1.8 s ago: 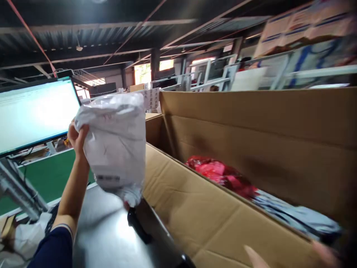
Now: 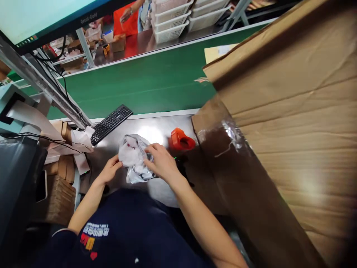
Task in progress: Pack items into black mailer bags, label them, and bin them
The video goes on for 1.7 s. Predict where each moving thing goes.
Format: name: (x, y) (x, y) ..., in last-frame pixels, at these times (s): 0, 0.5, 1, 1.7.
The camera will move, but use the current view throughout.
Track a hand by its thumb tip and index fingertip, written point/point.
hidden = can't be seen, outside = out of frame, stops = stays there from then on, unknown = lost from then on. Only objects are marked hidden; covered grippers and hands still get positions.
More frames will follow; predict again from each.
white plastic mailer parcel: (136, 158) (131, 163) (138, 140) (138, 146)
left hand: (124, 162)/(127, 160) (132, 166)/(133, 164) (120, 181)/(124, 179) (129, 168)/(129, 157)
right hand: (143, 157)/(142, 153) (138, 151)/(134, 153) (147, 191)/(142, 188) (114, 198)/(108, 192)

